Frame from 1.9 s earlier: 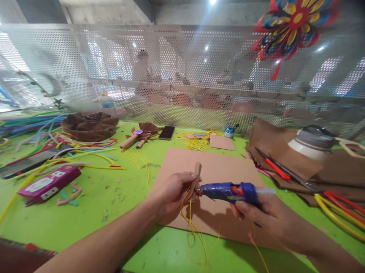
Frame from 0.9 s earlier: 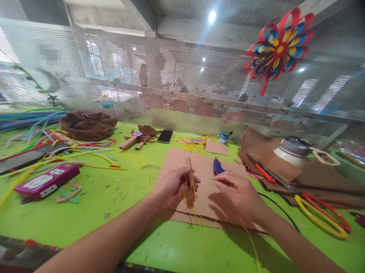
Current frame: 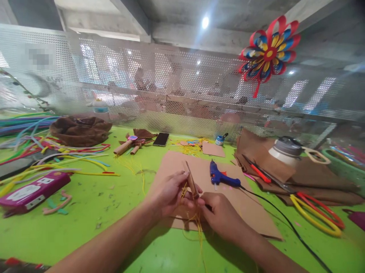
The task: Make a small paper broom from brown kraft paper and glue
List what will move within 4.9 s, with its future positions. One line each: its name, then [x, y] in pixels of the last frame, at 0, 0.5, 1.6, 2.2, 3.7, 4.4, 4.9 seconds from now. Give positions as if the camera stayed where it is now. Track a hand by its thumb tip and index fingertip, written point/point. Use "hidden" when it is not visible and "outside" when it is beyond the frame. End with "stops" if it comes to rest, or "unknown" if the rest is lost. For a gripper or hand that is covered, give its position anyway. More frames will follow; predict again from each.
rolled brown kraft paper handle: [191, 180] [190, 179] [192, 183] [193, 187] [195, 189] stops
blue hot glue gun: [220, 177] [220, 177] [239, 164] [231, 186] stops
thin yellow string: [198, 220] [199, 220] [200, 221] [201, 226] [204, 227] stops
left hand: [190, 175]/[193, 179] [187, 174]/[194, 185] [190, 178]/[199, 194] [192, 182]/[201, 194] [194, 184]/[202, 199] stops
right hand: [198, 202]/[199, 214] [227, 211]/[224, 220] [235, 174]/[230, 175] [233, 195]/[229, 204] [234, 195]/[237, 208] stops

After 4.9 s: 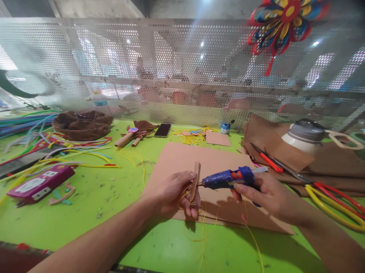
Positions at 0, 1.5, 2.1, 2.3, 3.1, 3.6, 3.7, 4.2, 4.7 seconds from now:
blue hot glue gun: [233, 179] [233, 183] [231, 185] [232, 185] [234, 184] [233, 183] [234, 185] [232, 188] [232, 188]
thin yellow string: [203, 222] [204, 227] [204, 229] stops
right hand: [235, 187]/[238, 200] [237, 191]/[245, 204] [236, 193]/[243, 209] [239, 192]/[244, 209] [238, 189]/[246, 206] [237, 189]/[246, 204] [238, 192]/[248, 206] [238, 196]/[247, 210] [237, 195]/[245, 209]

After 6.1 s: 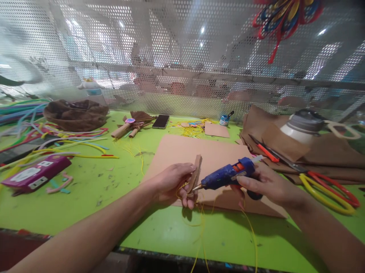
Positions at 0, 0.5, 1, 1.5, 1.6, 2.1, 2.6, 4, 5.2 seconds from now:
rolled brown kraft paper handle: [194, 174] [195, 175] [194, 173] [193, 172] [195, 172] [191, 163] [190, 158] [187, 159] [192, 166]
blue hot glue gun: [230, 174] [231, 165] [231, 165] [240, 142] [233, 142] [210, 147] [216, 151] stops
thin yellow string: [202, 215] [202, 215] [201, 214] [201, 212] [200, 212] [195, 210] [196, 207] [194, 198] [199, 209]
left hand: [196, 169]/[201, 179] [196, 169]/[199, 182] [195, 169]/[199, 181] [194, 167]/[195, 178] [194, 167]/[195, 176] [192, 161]/[193, 164] [194, 159]/[195, 158] [190, 160]/[191, 162] [193, 161]/[195, 165]
right hand: [237, 182]/[242, 197] [234, 170]/[237, 185] [236, 171]/[237, 187] [234, 146]/[233, 153] [227, 144]/[229, 145] [214, 152]/[211, 151] [192, 170]/[193, 173] [196, 174]/[194, 171] [202, 168]/[198, 164]

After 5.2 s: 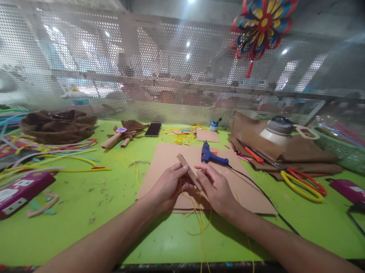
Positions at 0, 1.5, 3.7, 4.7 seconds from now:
rolled brown kraft paper handle: [189, 171] [188, 176] hidden [178, 166]
thin yellow string: [199, 213] [199, 213] [181, 196] [183, 194]
right hand: [199, 172]/[194, 169] [208, 185]/[195, 170] [205, 161]/[205, 166] [208, 161]/[208, 164]

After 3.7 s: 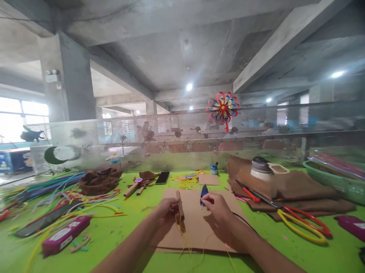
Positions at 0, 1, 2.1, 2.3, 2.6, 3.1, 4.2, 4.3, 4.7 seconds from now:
rolled brown kraft paper handle: hidden [183, 208] [183, 207] [184, 207] [184, 207] [184, 206] [190, 201] [189, 202] [188, 204]
thin yellow string: [184, 237] [187, 236] [189, 237] [189, 236] [188, 237] [189, 236] stops
right hand: [203, 201]/[203, 206] [203, 200]/[205, 203] [208, 187]/[211, 198] [209, 189]/[209, 194] [207, 192]/[207, 197] [215, 196]/[214, 205] [191, 215]/[196, 221] stops

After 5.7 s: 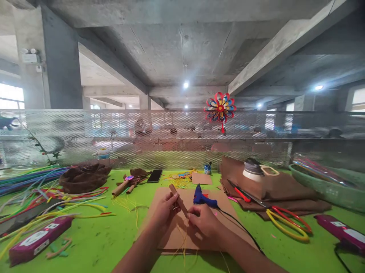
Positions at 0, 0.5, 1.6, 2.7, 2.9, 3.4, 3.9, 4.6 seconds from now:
rolled brown kraft paper handle: [180, 201] [180, 200] [180, 198] [181, 199] [185, 197] [185, 196] [168, 184] [142, 183]
thin yellow string: [185, 234] [182, 229] [184, 230] [183, 232] [186, 237] [186, 240] [192, 241] [212, 201]
left hand: [180, 194]/[178, 197] [184, 196]/[182, 199] [181, 194]/[181, 195] [184, 195]/[185, 197] [182, 193]/[187, 196] [187, 194]/[188, 202] [169, 183]/[172, 184] [141, 182]/[147, 179]
right hand: [185, 215]/[187, 221] [180, 211]/[188, 225] [182, 209]/[188, 223] [184, 209]/[185, 222] [186, 205]/[187, 219] [187, 207]/[190, 221] [186, 228]/[188, 233] [235, 206]/[237, 215]

